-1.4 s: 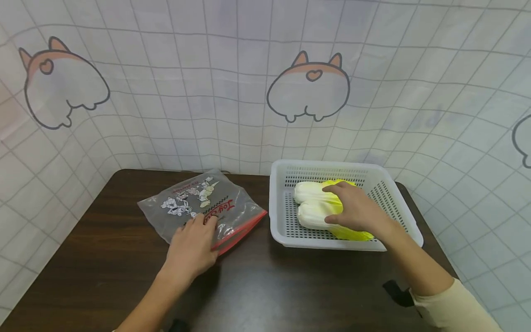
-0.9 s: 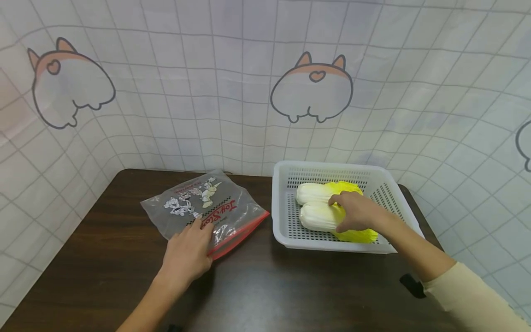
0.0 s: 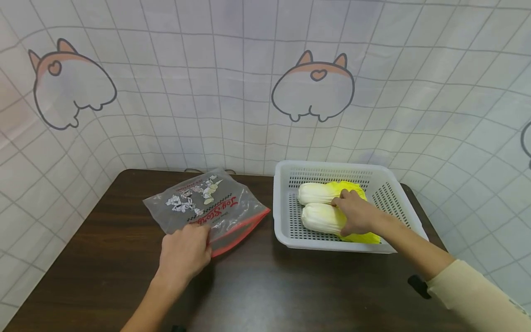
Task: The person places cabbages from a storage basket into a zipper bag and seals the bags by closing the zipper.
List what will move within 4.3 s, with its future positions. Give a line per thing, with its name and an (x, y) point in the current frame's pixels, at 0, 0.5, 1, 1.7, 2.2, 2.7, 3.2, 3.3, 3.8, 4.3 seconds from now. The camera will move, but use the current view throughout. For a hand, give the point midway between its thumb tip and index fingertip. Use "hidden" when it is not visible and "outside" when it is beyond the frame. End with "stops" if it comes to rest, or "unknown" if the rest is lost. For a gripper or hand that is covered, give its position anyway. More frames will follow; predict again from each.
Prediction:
clear zipper bag with red zip: (207, 207) (207, 203) (207, 197) (209, 191) (208, 189) (207, 190) (204, 187) (203, 188) (201, 189) (199, 189)
yellow and white napa cabbage: (339, 220) (340, 221) (344, 216) (342, 208) (323, 205) (288, 215) (261, 210) (256, 210) (241, 205) (236, 201)
left hand: (208, 241) (204, 232) (203, 222) (201, 208) (200, 201) (199, 200) (201, 197) (202, 197) (206, 199) (209, 202)
right hand: (331, 218) (332, 217) (336, 212) (333, 200) (315, 196) (286, 203) (258, 205) (254, 204) (240, 200) (236, 191)

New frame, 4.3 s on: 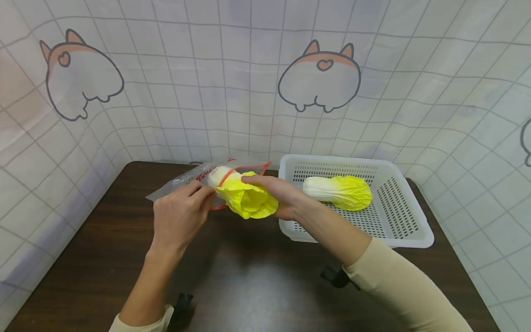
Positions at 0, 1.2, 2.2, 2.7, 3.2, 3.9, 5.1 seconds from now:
clear zipper bag with red zip: (206, 179) (201, 177) (192, 182) (196, 190) (201, 190) (215, 193) (218, 195)
yellow and white napa cabbage: (241, 191) (235, 183) (222, 179) (219, 182) (218, 185) (222, 190) (233, 196)
left hand: (215, 192) (224, 194) (224, 205) (231, 211) (222, 206) (208, 189) (215, 186)
right hand: (242, 182) (241, 176) (229, 176) (228, 178) (229, 184) (229, 181) (239, 193)

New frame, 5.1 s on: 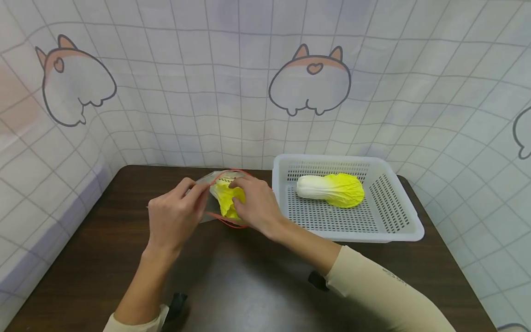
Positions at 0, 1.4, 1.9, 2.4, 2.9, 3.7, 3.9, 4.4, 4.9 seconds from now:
yellow and white napa cabbage: (227, 196) (223, 207) stops
yellow and white napa cabbage: (331, 189) (331, 189) (331, 189) (327, 196) (326, 196) (326, 196) (325, 198) (325, 198) (324, 194)
right hand: (233, 192) (305, 178) (324, 184) (322, 192) (320, 191) (320, 193) (319, 193) (319, 192) (319, 188)

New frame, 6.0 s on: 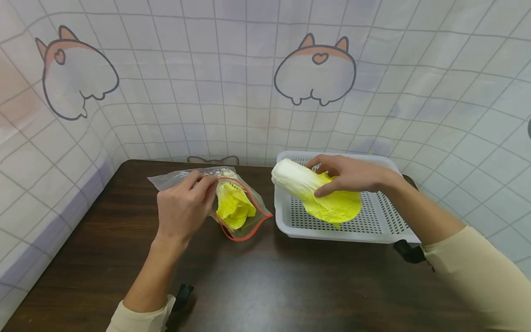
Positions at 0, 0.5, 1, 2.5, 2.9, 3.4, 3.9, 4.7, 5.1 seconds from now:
clear zipper bag with red zip: (220, 197) (220, 197) (219, 195) (217, 188) stops
yellow and white napa cabbage: (318, 191) (301, 210) (280, 223) (249, 220) (247, 212) (246, 205) (241, 201) (230, 193) (225, 188)
left hand: (217, 179) (217, 179) (219, 179) (224, 182) (226, 183) (228, 184) (234, 187) (242, 189) (246, 191)
right hand: (308, 182) (291, 200) (272, 211) (242, 206) (244, 206) (247, 195) (242, 192) (237, 191) (232, 193)

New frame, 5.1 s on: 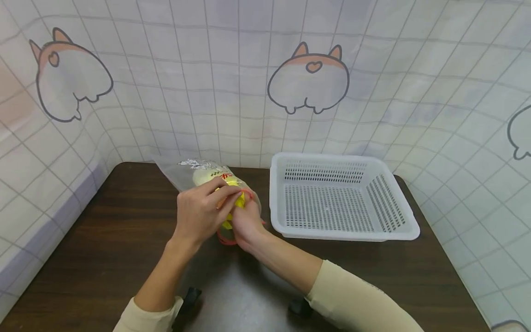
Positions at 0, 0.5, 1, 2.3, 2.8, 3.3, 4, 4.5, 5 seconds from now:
clear zipper bag with red zip: (212, 189) (213, 189) (213, 190) (216, 195) (220, 195) (221, 193) (229, 187) (228, 184) (227, 182)
yellow and white napa cabbage: hidden hidden hidden (234, 199) (240, 197) (241, 194) (252, 188) (252, 183) (250, 181)
left hand: (240, 191) (241, 191) (238, 188) (209, 172) (207, 172) (202, 176) (188, 198) (183, 185) (176, 170)

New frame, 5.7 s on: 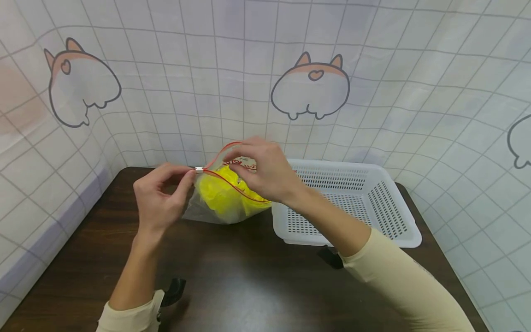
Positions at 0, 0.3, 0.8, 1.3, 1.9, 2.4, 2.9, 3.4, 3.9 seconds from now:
clear zipper bag with red zip: (231, 189) (231, 191) (232, 192) (232, 192) (230, 192) (230, 192) (229, 192) (228, 194) (221, 195)
yellow and white napa cabbage: (252, 197) (253, 200) (254, 201) (253, 200) (251, 198) (251, 199) (252, 196) (252, 193) (243, 192)
yellow and white napa cabbage: (222, 193) (222, 194) (222, 195) (219, 195) (218, 195) (218, 195) (218, 195) (216, 197) (205, 199)
left hand: (196, 172) (199, 173) (200, 173) (194, 173) (194, 172) (197, 173) (191, 171) (183, 169) (164, 170)
right hand: (230, 163) (209, 170) (206, 174) (216, 171) (222, 174) (225, 175) (239, 173) (259, 170) (277, 166)

